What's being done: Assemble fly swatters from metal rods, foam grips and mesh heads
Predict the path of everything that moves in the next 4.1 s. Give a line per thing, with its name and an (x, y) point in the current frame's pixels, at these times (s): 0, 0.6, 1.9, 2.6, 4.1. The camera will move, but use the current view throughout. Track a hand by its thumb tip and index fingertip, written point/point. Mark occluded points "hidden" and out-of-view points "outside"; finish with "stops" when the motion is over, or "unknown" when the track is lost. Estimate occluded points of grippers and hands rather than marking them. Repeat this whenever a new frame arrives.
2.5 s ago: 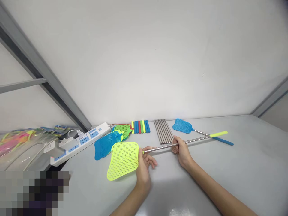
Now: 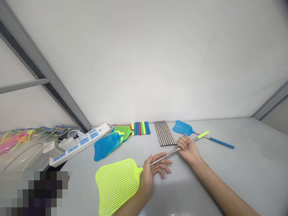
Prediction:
right hand: (185, 135)/(191, 143) (183, 136)/(189, 144) (183, 136)/(188, 143) (182, 135)/(186, 143) (178, 138)/(183, 145)

